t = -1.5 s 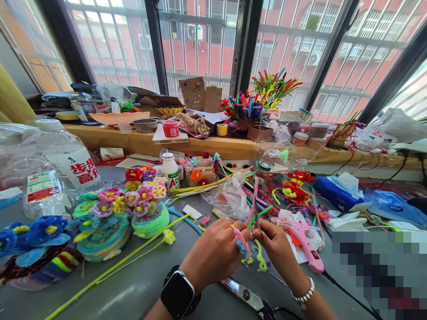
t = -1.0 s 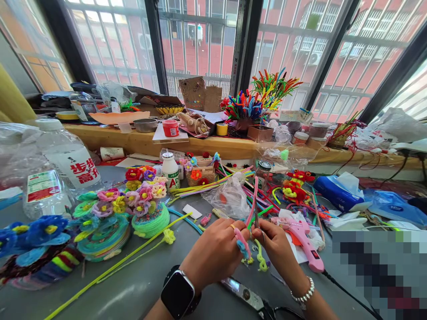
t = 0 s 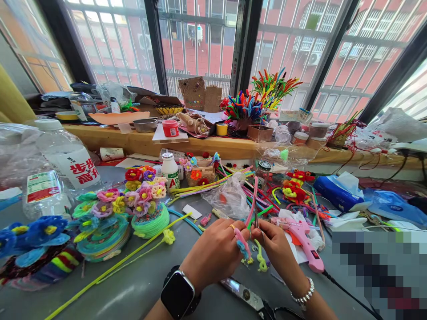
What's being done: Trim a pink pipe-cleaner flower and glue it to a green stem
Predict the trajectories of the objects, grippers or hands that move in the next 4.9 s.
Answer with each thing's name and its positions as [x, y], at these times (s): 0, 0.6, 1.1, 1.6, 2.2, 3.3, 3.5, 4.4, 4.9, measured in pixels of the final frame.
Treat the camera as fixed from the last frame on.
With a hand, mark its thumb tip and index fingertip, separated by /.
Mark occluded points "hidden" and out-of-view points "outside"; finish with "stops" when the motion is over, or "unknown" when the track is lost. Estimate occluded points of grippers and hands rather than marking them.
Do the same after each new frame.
right hand: [252, 229]/[254, 241] [252, 230]/[255, 241] [251, 229]/[255, 241] [250, 228]/[260, 242] [251, 228]/[259, 243] [259, 230]/[254, 240] [259, 229]/[258, 241] [262, 230]/[253, 237] [261, 225]/[262, 239]

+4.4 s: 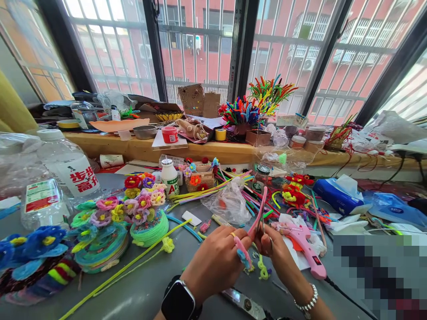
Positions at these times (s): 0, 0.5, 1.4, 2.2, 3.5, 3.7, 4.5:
pink pipe-cleaner flower: [256, 226] [254, 223] [243, 218] [245, 220] [243, 218] stops
small metal scissors: [261, 231] [263, 227] [251, 235] [250, 238] [249, 236] stops
left hand: [244, 251]/[249, 255] [247, 250]/[248, 255] [241, 241]/[248, 237] [246, 247]/[248, 244] [242, 242]/[245, 240] [241, 241]/[244, 239] [240, 239]/[245, 238]
right hand: [262, 236]/[254, 243] [261, 230]/[262, 245] [254, 247]/[239, 250] [249, 246]/[247, 256] [247, 246]/[244, 253] [248, 245]/[245, 253] [247, 243]/[247, 254]

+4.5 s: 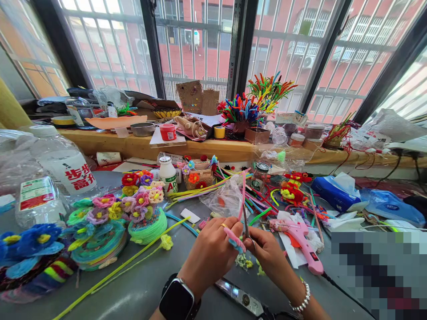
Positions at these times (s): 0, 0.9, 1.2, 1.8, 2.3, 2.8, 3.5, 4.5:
left hand: [239, 237]/[243, 236] [242, 238]/[246, 236] [245, 245]/[249, 242] [242, 242]/[245, 241] [241, 240]/[246, 237] [246, 245]/[248, 244] [239, 238]/[246, 236] [237, 235]/[245, 227]
right hand: [245, 240]/[246, 252] [250, 239]/[239, 246] [250, 248]/[233, 246] [243, 241]/[251, 252] [251, 239]/[248, 249] [249, 246]/[236, 247] [252, 238]/[248, 248] [251, 250]/[248, 259]

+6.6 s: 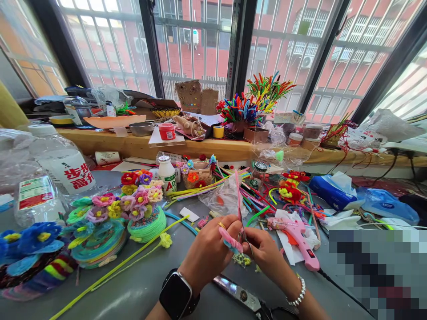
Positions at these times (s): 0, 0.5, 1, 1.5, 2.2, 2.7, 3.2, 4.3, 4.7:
right hand: [241, 244]/[245, 252] [236, 237]/[252, 249] [244, 247]/[236, 251] [244, 246]/[239, 253] [244, 243]/[243, 253] [246, 249]/[239, 253] [236, 239]/[252, 249] [244, 241]/[248, 251] [244, 246]/[247, 252]

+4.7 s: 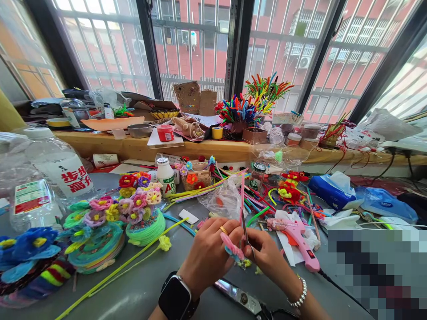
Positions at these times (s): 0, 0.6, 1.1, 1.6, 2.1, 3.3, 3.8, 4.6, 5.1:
pink pipe-cleaner flower: [242, 217] [239, 217] [241, 217] [231, 211] [234, 216] [234, 217] [232, 216] [240, 222] [239, 222]
small metal scissors: [246, 236] [245, 233] [244, 233] [227, 277] [199, 315] [224, 290] [253, 239] [245, 238] [245, 240]
left hand: [238, 240]/[245, 237] [237, 237]/[242, 235] [239, 241]/[243, 236] [231, 233]/[232, 234] [230, 237]/[233, 238] [231, 238]/[234, 240] [231, 237]/[236, 233] [235, 227]/[238, 230] [234, 227]/[237, 230]
right hand: [243, 248]/[247, 254] [249, 245]/[240, 250] [239, 235]/[251, 249] [229, 311]/[235, 313] outside outside/[221, 316] [250, 255]/[245, 264] [248, 255]/[240, 261] [244, 252]/[244, 265]

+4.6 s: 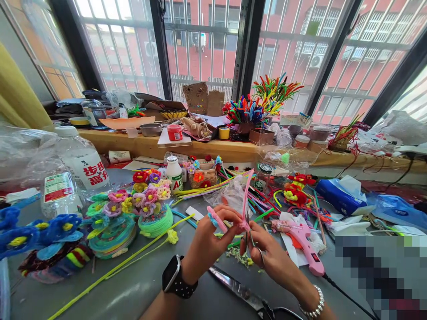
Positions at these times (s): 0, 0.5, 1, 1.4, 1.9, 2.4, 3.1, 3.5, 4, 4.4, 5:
pink pipe-cleaner flower: [244, 220] [243, 220] [241, 220] [242, 224] [240, 223] [237, 217] [239, 225] [241, 228] [240, 232] stops
left hand: [239, 224]/[242, 227] [239, 224]/[241, 227] [240, 224]/[240, 225] [243, 229]/[241, 229] [242, 229]/[240, 229] [233, 220]/[233, 210] [239, 230]/[238, 226] [241, 233]/[242, 231] [242, 240]/[241, 235] [239, 239]/[240, 235] [239, 242]/[241, 238]
right hand: [251, 251]/[243, 258] [248, 248]/[247, 261] [246, 247]/[244, 261] [254, 251]/[243, 265] [243, 247]/[249, 263] [252, 253]/[244, 265] [257, 250]/[239, 261] [245, 249]/[247, 261] [250, 252]/[246, 263] [247, 251]/[247, 262] [252, 248]/[241, 266]

